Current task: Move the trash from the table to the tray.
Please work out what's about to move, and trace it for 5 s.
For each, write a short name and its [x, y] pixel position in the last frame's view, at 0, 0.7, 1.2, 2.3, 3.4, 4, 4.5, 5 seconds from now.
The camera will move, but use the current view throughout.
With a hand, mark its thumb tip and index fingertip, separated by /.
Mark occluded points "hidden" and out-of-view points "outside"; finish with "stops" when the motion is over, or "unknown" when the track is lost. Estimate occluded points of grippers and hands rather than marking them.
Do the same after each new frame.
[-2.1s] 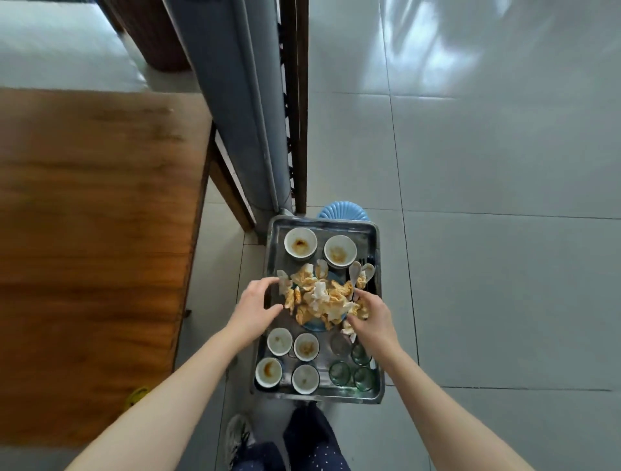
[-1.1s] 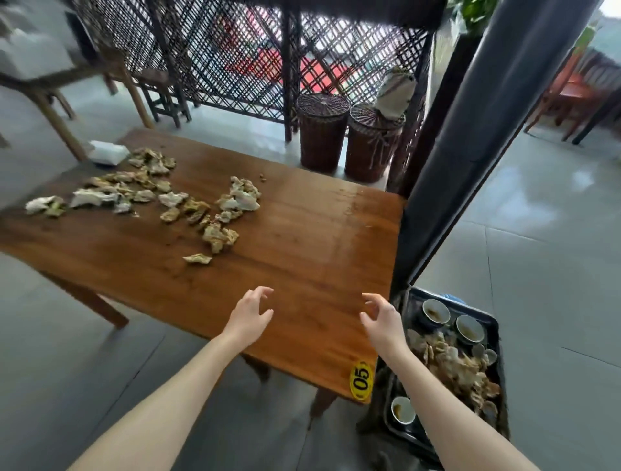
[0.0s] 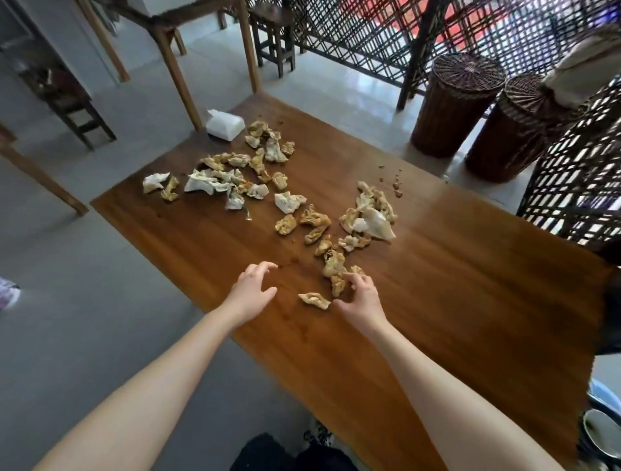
crumpled tan tissue wad: [336, 268] [336, 268] [345, 276] [372, 298] [400, 306] [404, 321] [405, 357] [413, 426]
small brown and white tissue clump: [349, 243] [349, 243] [349, 243] [349, 243] [352, 251] [346, 256] [369, 283] [369, 323]
left hand: [275, 285]/[277, 265] [280, 244]/[286, 229] [281, 240]/[291, 231] [303, 236]/[312, 233] [347, 271]/[377, 232] [341, 261]/[356, 254] [364, 288]/[383, 278] [364, 328]/[381, 322]
right hand: [334, 300]/[341, 273] [302, 300]/[327, 259] [307, 295]/[331, 263] [354, 295]/[373, 283] [385, 298]/[397, 288] [388, 311]/[400, 301] [390, 343]/[406, 335] [400, 410]/[419, 403]

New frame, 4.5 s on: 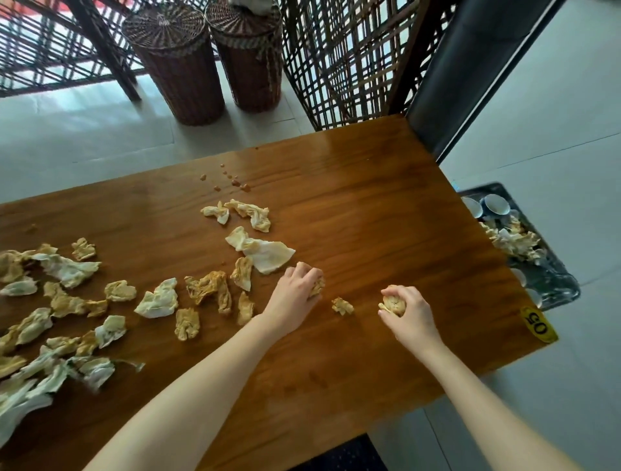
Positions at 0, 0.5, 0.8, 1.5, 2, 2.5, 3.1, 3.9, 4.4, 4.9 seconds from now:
crumpled tan tissue wad: [394, 305] [447, 339] [500, 354] outside outside outside [568, 235] hidden hidden hidden
small brown and white tissue clump: [316, 286] [346, 309] [353, 303] [547, 291] [580, 240] [568, 232] [528, 255] hidden hidden hidden
left hand: [319, 294]/[322, 270] [347, 317]/[351, 299] [354, 308]/[351, 295] [554, 300]/[543, 285] [591, 248]/[575, 235] [579, 238]/[565, 231] [540, 259]/[524, 249] [556, 232]/[541, 216] [567, 236]/[552, 217] [519, 358]/[496, 337]
right hand: [380, 310]/[382, 291] [431, 341]/[434, 322] [480, 357]/[481, 338] outside outside outside [556, 240]/[553, 234] [589, 233]/[577, 218] [608, 220]/[594, 202] [551, 302]/[532, 279]

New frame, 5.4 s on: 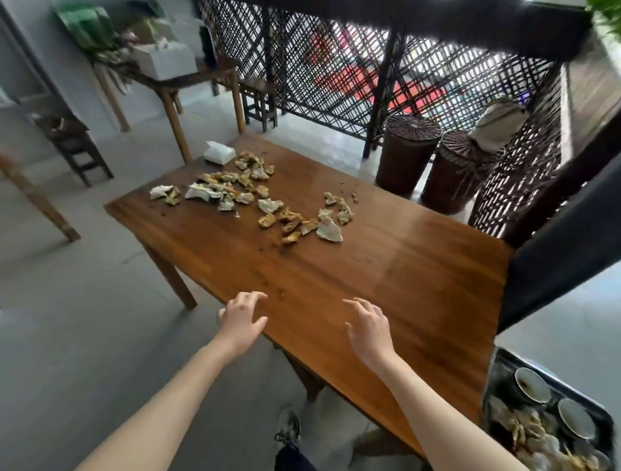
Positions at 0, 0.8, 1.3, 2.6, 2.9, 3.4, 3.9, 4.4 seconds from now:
cream stained tissue bunch: [330, 225] [330, 225] [330, 225] [328, 227] [328, 228] [327, 228] [333, 244] [327, 253]
orange-brown soaked tissue bunch: [295, 225] [295, 225] [295, 225] [295, 225] [295, 225] [295, 225] [298, 231] [304, 234]
left hand: [265, 313]/[265, 294] [254, 228]/[256, 216] [272, 198]/[276, 191] [282, 198]/[288, 195] [283, 198]/[289, 195] [288, 205]/[294, 202] [291, 244]/[309, 219] [295, 239]/[310, 227]
right hand: [348, 322]/[345, 298] [331, 243]/[335, 231] [324, 203]/[328, 194] [314, 210]/[334, 202] [316, 229]/[332, 210] [326, 229]/[328, 225] [334, 244]/[335, 239] [329, 255]/[335, 244]

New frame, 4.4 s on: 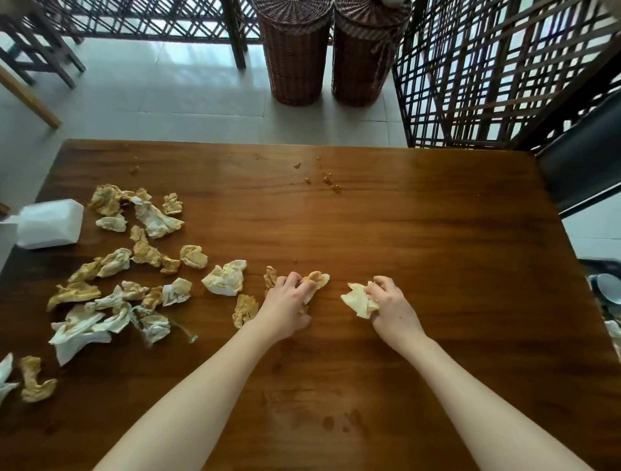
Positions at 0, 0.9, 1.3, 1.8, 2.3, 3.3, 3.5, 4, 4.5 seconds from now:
cream stained tissue bunch: [360, 300] [358, 308] [394, 306] [538, 388] outside outside outside outside outside
orange-brown soaked tissue bunch: [307, 286] [308, 299] [323, 279] [456, 330] outside outside outside outside outside
left hand: [310, 314]/[315, 279] [299, 314]/[315, 302] [312, 294]/[328, 279] [446, 348]/[471, 335] outside outside outside outside outside
right hand: [372, 309]/[366, 284] [363, 318]/[359, 301] [397, 315]/[399, 295] [553, 410]/[563, 385] outside outside outside outside outside

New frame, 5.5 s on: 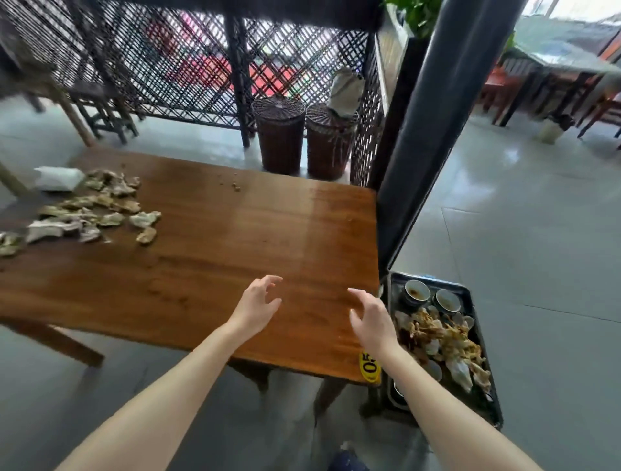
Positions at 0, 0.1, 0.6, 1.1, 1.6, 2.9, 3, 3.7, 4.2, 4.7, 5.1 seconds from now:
folded white and tan tissue wad: [145, 218] [145, 218] [145, 218] [145, 218] [145, 218] [141, 220] [139, 222] [129, 213] [133, 213] [138, 207] [144, 216]
left hand: [279, 298]/[282, 278] [254, 302]/[255, 281] [111, 318]/[113, 298] [38, 272]/[38, 258] [53, 235]/[58, 226] [66, 223]/[77, 218] [66, 222]/[77, 216] [69, 212]/[77, 208] [60, 207]/[69, 205] [67, 205]/[77, 206] [102, 218]/[105, 199]
right hand: [353, 309]/[350, 287] [327, 306]/[326, 282] [198, 291]/[191, 273] [136, 235]/[132, 225] [142, 232]/[140, 220] [115, 236]/[127, 217] [115, 240]/[125, 219] [122, 212]/[121, 206] [119, 210]/[128, 202] [128, 203]/[128, 199] [130, 214]/[132, 208]

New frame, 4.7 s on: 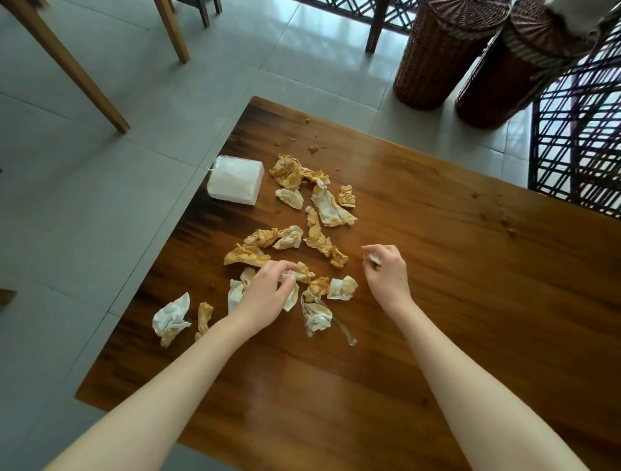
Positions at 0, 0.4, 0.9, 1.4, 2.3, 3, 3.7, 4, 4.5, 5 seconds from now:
folded white and tan tissue wad: [374, 259] [401, 296] [443, 326] [435, 347] [461, 427] outside outside outside outside outside
tissue bunch with green plastic strip: [322, 303] [322, 303] [328, 296] [339, 306] [366, 292] outside outside outside outside outside
left hand: [294, 273]/[302, 267] [342, 295]/[333, 248] [349, 299]/[345, 256] [339, 338]/[356, 289] [379, 305]/[367, 292] outside outside outside outside outside
right hand: [367, 260]/[362, 248] [388, 296]/[388, 282] [428, 324]/[431, 310] [421, 346]/[424, 330] [443, 417]/[451, 401] outside outside outside outside outside

